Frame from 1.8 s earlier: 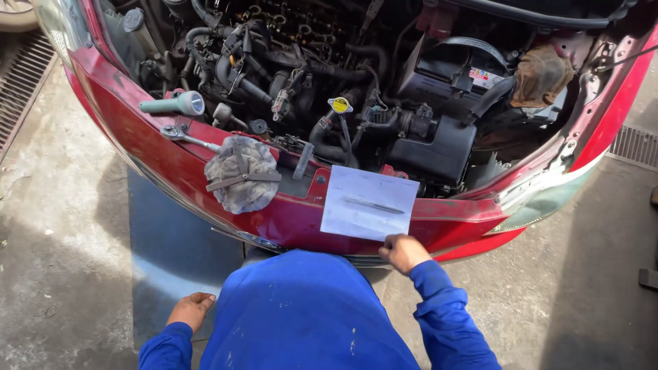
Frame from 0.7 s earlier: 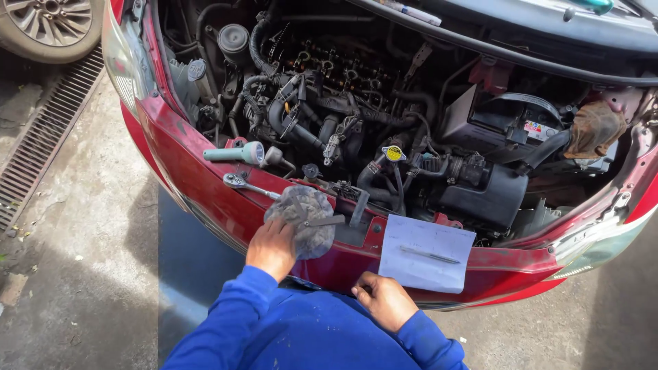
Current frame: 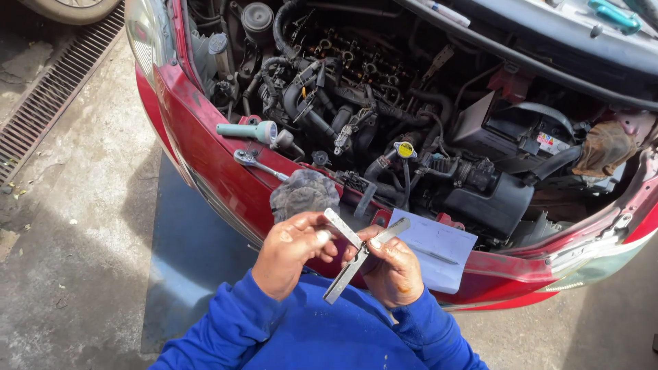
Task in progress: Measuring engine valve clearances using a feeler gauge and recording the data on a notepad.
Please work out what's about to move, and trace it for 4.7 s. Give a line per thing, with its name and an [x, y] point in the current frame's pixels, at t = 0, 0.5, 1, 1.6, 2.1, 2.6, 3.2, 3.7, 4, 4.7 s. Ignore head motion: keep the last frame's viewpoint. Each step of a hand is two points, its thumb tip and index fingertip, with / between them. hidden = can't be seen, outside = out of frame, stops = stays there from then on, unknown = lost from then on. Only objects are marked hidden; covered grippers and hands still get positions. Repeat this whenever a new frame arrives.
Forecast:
metal feeler gauge set: [363, 253] [356, 263] [354, 246] [331, 210] [314, 191] [327, 172] [300, 178] [313, 188] [382, 104] [387, 73]
left hand: [327, 235]/[335, 222] [352, 258]/[346, 260] [311, 245]/[314, 251] [268, 181]/[272, 179] [256, 156]/[260, 152] [215, 80]/[213, 71] [268, 104]/[285, 106] [248, 109]/[247, 117] [212, 89]/[205, 84] [212, 83]/[211, 77]
right hand: [372, 242]/[356, 238] [357, 267]/[350, 262] [345, 244]/[349, 242] [310, 189]/[313, 189] [290, 161]/[293, 161] [298, 140]/[299, 140] [277, 141]/[273, 153] [282, 166]/[284, 165] [352, 88]/[357, 83] [375, 65]/[374, 59]

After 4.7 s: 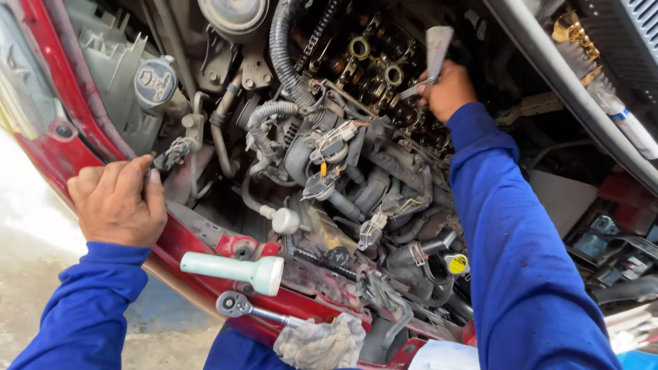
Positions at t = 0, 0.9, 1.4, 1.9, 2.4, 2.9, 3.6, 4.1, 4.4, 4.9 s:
metal feeler gauge set: [432, 77] [417, 79] [450, 78] [402, 60] [387, 54] [448, 103] outside outside outside outside
dirty grey rag: [321, 343] [321, 343] [321, 343] [321, 343] [321, 343] [321, 343] [315, 344] outside outside [324, 355]
left hand: [152, 173]/[149, 159] [147, 169]/[145, 159] [149, 171]/[147, 160] [151, 173]/[147, 162] [150, 174]/[147, 164] [150, 176]/[145, 164] outside outside outside outside
right hand: [423, 86]/[426, 77] [406, 88]/[408, 79] [431, 86]/[434, 75] [398, 68]/[396, 60] [385, 65]/[385, 62] [432, 98]/[442, 91] outside outside outside outside

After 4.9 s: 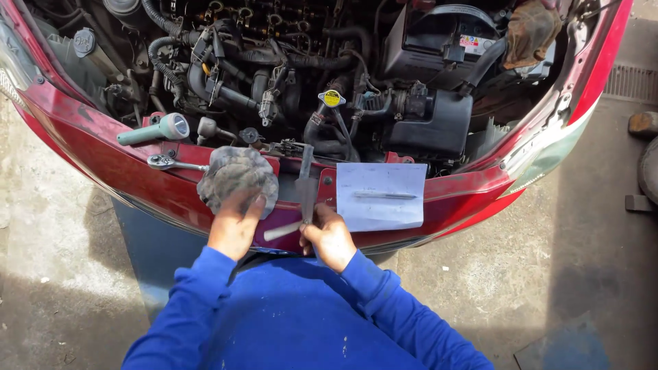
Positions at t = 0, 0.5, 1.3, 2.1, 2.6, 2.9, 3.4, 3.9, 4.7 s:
metal feeler gauge set: [306, 221] [283, 244] [260, 253] [249, 266] [252, 269] [251, 269] [251, 267] [236, 268] [252, 280]
silver pen: [386, 195] [382, 198] [414, 183] [407, 203] [406, 205] [404, 205] [426, 201] [358, 199] [376, 197]
left hand: [265, 201]/[263, 196] [276, 223]/[289, 231] [247, 232]/[263, 238] [236, 248]/[252, 253] [237, 250]/[253, 255] [236, 249]/[252, 256] [236, 246]/[252, 252] [217, 251]/[235, 253] [259, 268]/[257, 263]
right hand: [299, 228]/[299, 219] [383, 203]/[381, 191] [403, 188]/[409, 184] [387, 194]/[392, 191] [386, 195]/[388, 194] [385, 195]/[388, 196] [402, 191]/[405, 190] [370, 207]/[370, 201] [314, 234]/[315, 222]

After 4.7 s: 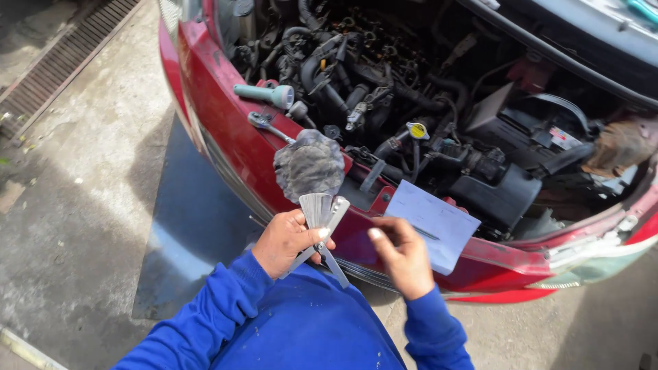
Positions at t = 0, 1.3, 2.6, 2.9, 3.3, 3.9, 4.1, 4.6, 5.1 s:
metal feeler gauge set: [319, 242] [299, 183] [354, 177] [355, 195] [371, 204] [364, 203] [366, 202] [370, 199] [373, 200]
left hand: [331, 233]/[327, 230] [309, 170]/[307, 184] [363, 162]/[367, 174] [370, 174]/[359, 189] [376, 186]/[369, 184] [367, 184]/[352, 194] [370, 185]/[356, 188] [365, 173]/[363, 185] [367, 179]/[372, 186]
right hand: [374, 231]/[377, 222] [302, 217]/[315, 205] [363, 180]/[372, 162] [368, 194]/[367, 194] [379, 202]/[382, 192] [369, 198]/[366, 196] [371, 197]/[368, 194] [375, 193]/[373, 184] [377, 194]/[373, 186]

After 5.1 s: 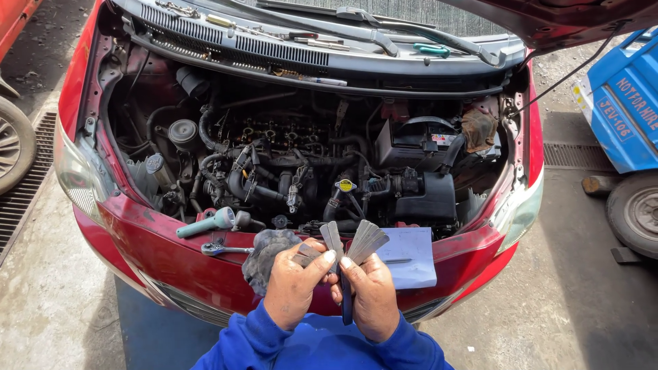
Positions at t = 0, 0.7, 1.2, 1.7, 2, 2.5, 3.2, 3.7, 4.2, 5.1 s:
metal feeler gauge set: [343, 267] [322, 296] [314, 312] [309, 306] [307, 310] stops
left hand: [330, 254]/[336, 257] [310, 268]/[306, 280] [299, 285]/[295, 295] [293, 278]/[283, 295] [300, 275]/[299, 294] [294, 267]/[294, 287] [290, 271]/[292, 289] [295, 272]/[287, 293] [287, 276]/[282, 296] [291, 269]/[292, 284]
right hand: [344, 260]/[337, 255] [326, 283]/[310, 298] [317, 300]/[299, 325] [315, 286]/[306, 288] [309, 285]/[300, 288] [310, 281]/[297, 284] [311, 284]/[299, 284] [297, 297]/[292, 290] [306, 291]/[297, 285] [294, 290]/[286, 290]

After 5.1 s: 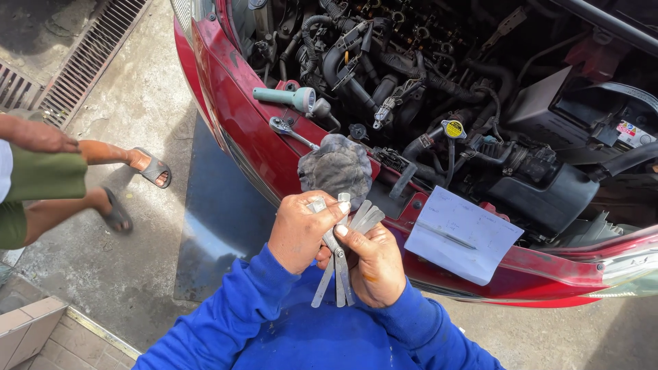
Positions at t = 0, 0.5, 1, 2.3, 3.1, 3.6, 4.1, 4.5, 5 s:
metal feeler gauge set: [338, 250] [346, 241] [344, 238] [355, 210] [343, 176] [422, 36] [430, 18] [421, 22] [419, 21]
left hand: [346, 204]/[340, 220] [341, 191]/[342, 210] [338, 191]/[341, 207] [332, 177]/[325, 201] [319, 154]/[321, 165] [248, 28]/[245, 28] [259, 41]/[254, 24] stops
right hand: [338, 226]/[330, 219] [355, 217]/[345, 208] [340, 224]/[330, 224] [348, 198]/[342, 200] [336, 169]/[336, 167] [409, 39]/[409, 39] [423, 23]/[422, 21] [415, 24]/[414, 22] [415, 26]/[414, 24]

